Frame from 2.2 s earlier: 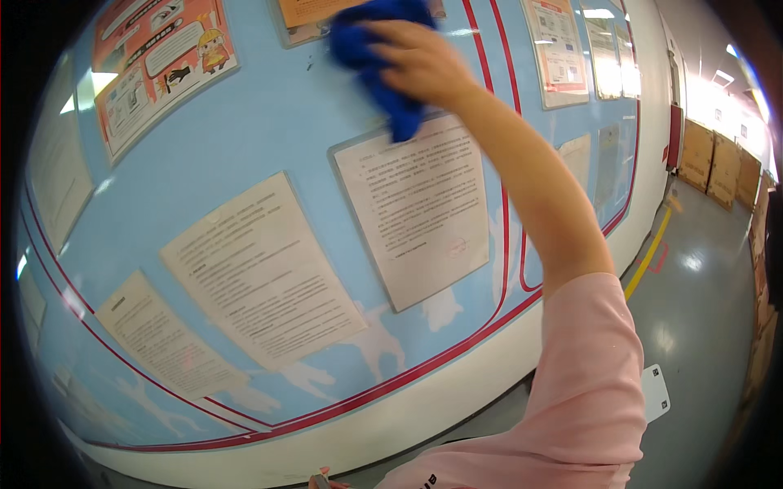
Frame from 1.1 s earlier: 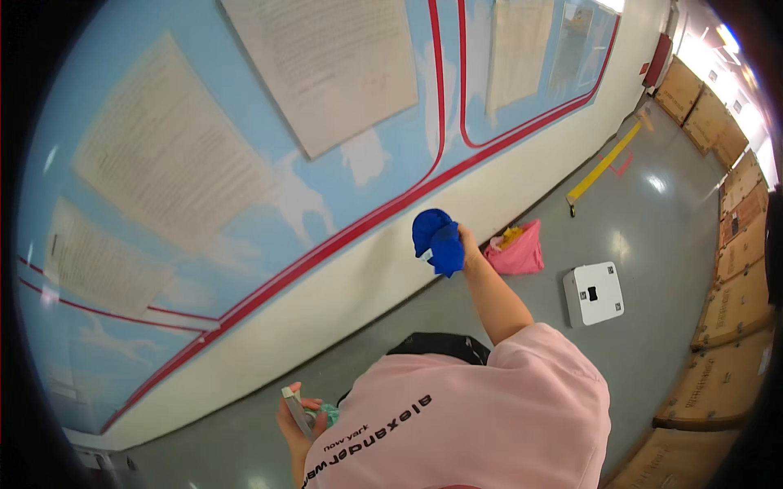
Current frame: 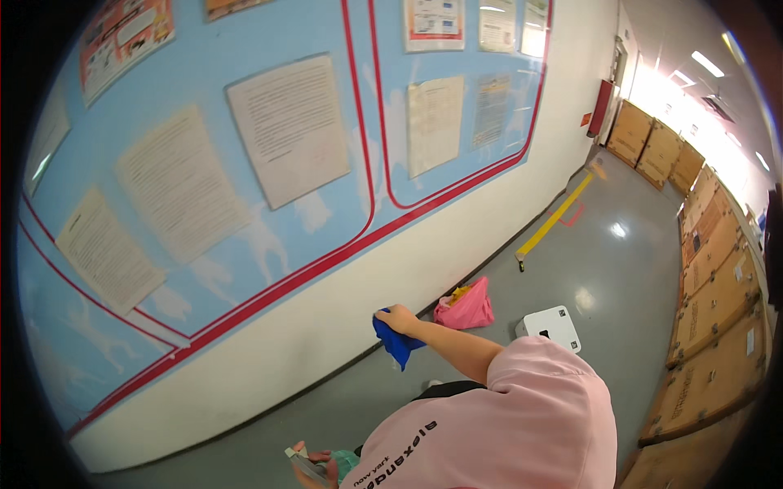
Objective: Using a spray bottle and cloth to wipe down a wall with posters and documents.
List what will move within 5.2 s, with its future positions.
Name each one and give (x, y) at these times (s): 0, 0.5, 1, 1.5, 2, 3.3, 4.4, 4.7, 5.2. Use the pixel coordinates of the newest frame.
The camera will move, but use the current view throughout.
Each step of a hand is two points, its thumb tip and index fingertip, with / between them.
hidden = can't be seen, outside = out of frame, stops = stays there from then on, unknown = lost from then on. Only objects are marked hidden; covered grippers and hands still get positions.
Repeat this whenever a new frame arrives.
blue cleaning cloth: (394, 339) (456, 282) (466, 73) (447, 223) (516, 97) (511, 61) (402, 283) (450, 298) (510, 218)
green spray bottle: (325, 467) (366, 370) (429, 294) (431, 287) (418, 292) hidden (428, 289) (430, 307) (453, 289)
left hand: (325, 457)/(306, 451) (375, 369)/(355, 362) (432, 292)/(401, 276) (438, 282)/(407, 269) (417, 282)/(392, 272) (387, 238)/(377, 246) (435, 287)/(406, 271) (433, 302)/(406, 286) (456, 283)/(430, 267)
right hand: (371, 313)/(381, 322) (459, 259)/(455, 263) (462, 90)/(468, 73) (448, 229)/(444, 221) (509, 103)/(516, 96) (508, 70)/(510, 60) (398, 270)/(393, 274) (439, 286)/(443, 286) (498, 203)/(499, 202)

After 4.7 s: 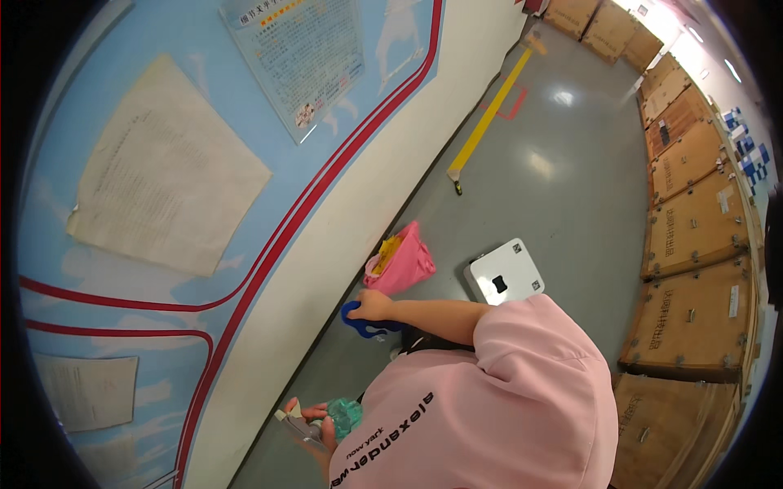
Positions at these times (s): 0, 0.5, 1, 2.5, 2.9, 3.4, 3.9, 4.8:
blue cleaning cloth: (365, 322) (422, 191) outside outside outside outside (474, 111) (460, 107)
green spray bottle: (324, 423) (345, 389) (393, 319) (380, 299) (377, 300) (383, 305) (390, 310) (400, 323)
left hand: (325, 418)/(289, 399) (346, 383)/(308, 363) (398, 313)/(355, 302) (380, 290)/(358, 280) (377, 291)/(352, 281) (389, 298)/(353, 288) (396, 302)/(353, 292) (404, 311)/(358, 306)
right hand: (345, 315)/(353, 302) (398, 176)/(400, 166) outside outside outside outside (444, 110)/(441, 108) (426, 88)/(424, 93)

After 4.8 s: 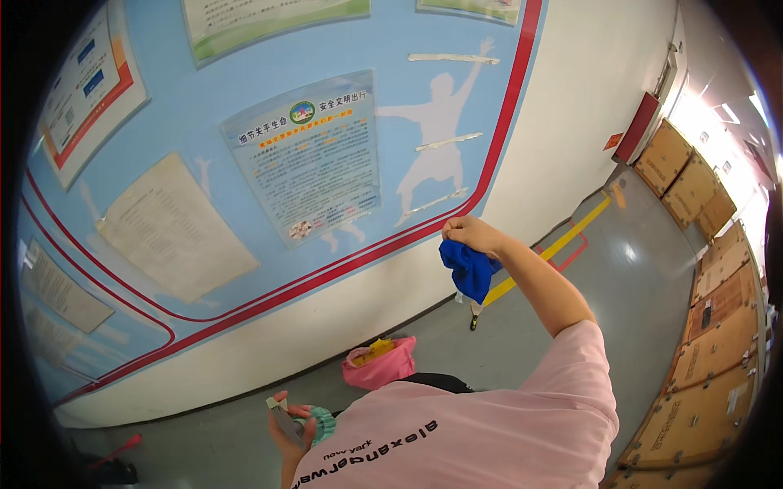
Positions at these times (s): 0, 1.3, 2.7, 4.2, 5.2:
blue cleaning cloth: (469, 268) (456, 161) (489, 166) (384, 219) (183, 284)
green spray bottle: (302, 424) (315, 430) (312, 419) (257, 454) (241, 467)
left hand: (311, 419)/(279, 392) (322, 425)/(292, 399) (319, 412)/(288, 389) (260, 449)/(232, 428) (242, 461)/(213, 449)
right hand: (443, 236)/(441, 240) (451, 141)/(465, 117) (480, 162)/(499, 153) (387, 209)/(393, 207) (182, 285)/(177, 267)

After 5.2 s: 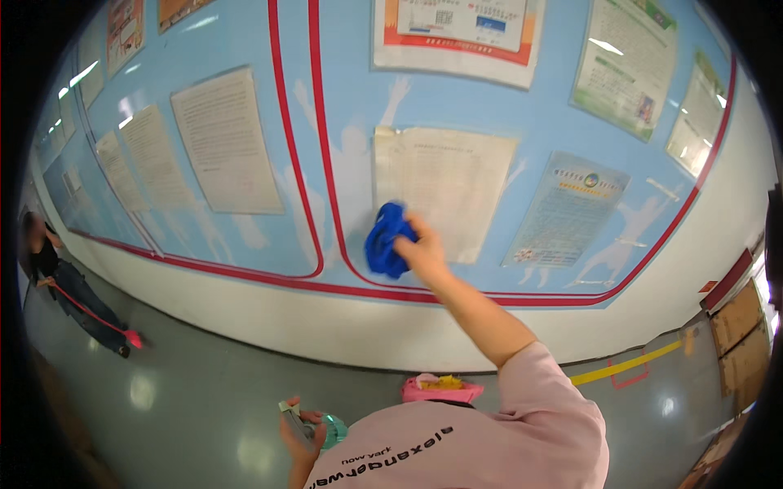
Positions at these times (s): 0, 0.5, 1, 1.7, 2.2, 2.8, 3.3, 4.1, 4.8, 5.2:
blue cleaning cloth: (388, 240) (527, 106) (448, 93) outside outside (317, 171) (367, 239) (401, 86) (484, 283) (589, 150)
green spray bottle: (313, 429) (330, 407) (315, 401) (265, 401) (280, 401) (289, 416) (313, 419) (334, 424) (353, 420) (358, 419)
left hand: (319, 424)/(292, 398) (339, 406)/(318, 380) (330, 410)/(314, 388) (281, 411)/(271, 397) (287, 403)/(276, 383) (297, 413)/(273, 386) (322, 418)/(300, 390) (344, 423)/(322, 393) (365, 419)/(345, 386) (368, 420)/(351, 389)
right hand: (390, 240)/(389, 221) (522, 116)/(534, 92) (445, 117)/(424, 106) outside outside (312, 204)/(293, 181) (364, 268)/(366, 265) (419, 119)/(405, 113) (477, 302)/(473, 293) (581, 172)/(587, 152)

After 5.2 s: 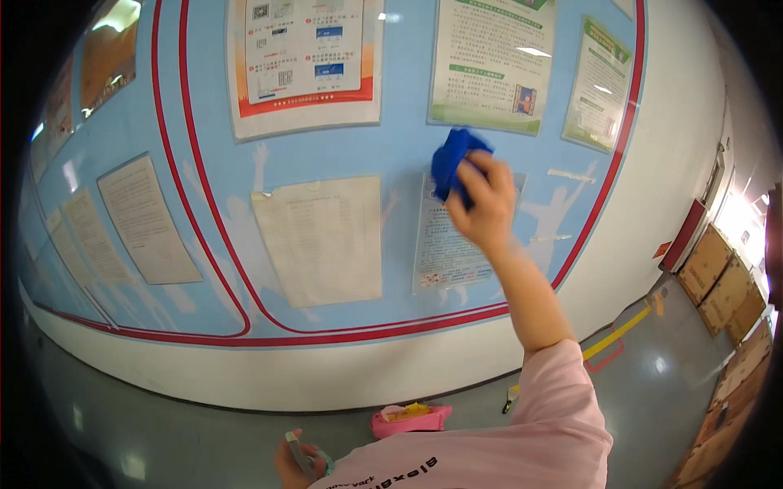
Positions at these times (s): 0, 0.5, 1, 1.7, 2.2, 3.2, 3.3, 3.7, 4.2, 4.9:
blue cleaning cloth: (456, 163) outside outside outside outside (506, 319) (493, 321) (413, 349) (417, 345) (278, 345)
green spray bottle: (307, 458) (277, 448) hidden hidden hidden (363, 455) (365, 458) (358, 479) outside outside
left hand: (317, 459)/(294, 432) (293, 455)/(285, 449) (289, 412)/(282, 406) (307, 405)/(301, 402) (316, 397)/(312, 394) (372, 452)/(344, 430) (374, 454)/(342, 433) (366, 474)/(333, 457) (327, 484)/(295, 466) outside
right hand: (454, 187)/(452, 166) outside outside outside outside (505, 319)/(509, 311) (492, 321)/(501, 317) (420, 333)/(413, 333) (424, 321)/(420, 322) (283, 325)/(279, 322)

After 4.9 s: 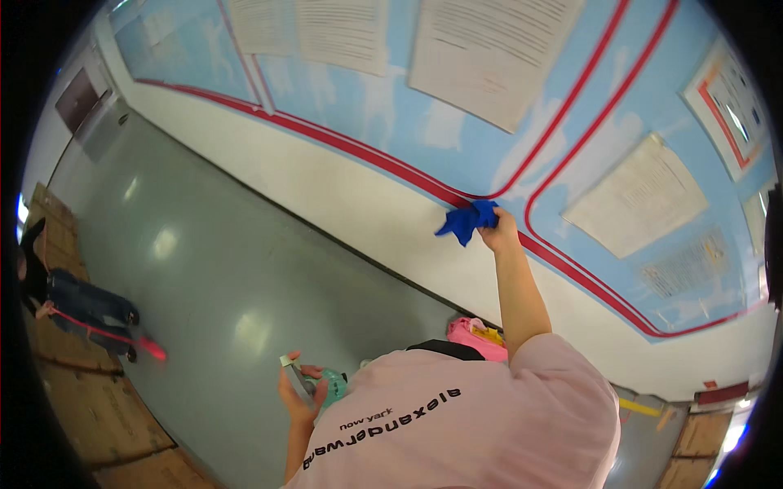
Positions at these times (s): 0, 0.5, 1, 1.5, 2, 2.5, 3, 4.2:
blue cleaning cloth: (469, 220) (444, 201) (442, 204) (430, 133) (429, 145) (408, 134) (390, 156) (404, 51)
green spray bottle: (314, 384) (273, 375) (255, 270) (258, 238) (258, 223) (259, 222) (260, 231) (263, 232)
left hand: (320, 380)/(293, 353) (276, 366)/(246, 348) (263, 267)/(248, 238) (268, 239)/(256, 211) (267, 224)/(262, 195) (270, 222)/(266, 197) (272, 232)/(267, 203) (260, 217)/(266, 228)
right hand: (488, 206)/(484, 201) (457, 182)/(454, 178) (457, 192)/(457, 189) (423, 146)/(426, 120) (419, 164)/(430, 134) (396, 150)/(409, 122) (387, 174)/(384, 147) (405, 74)/(389, 53)

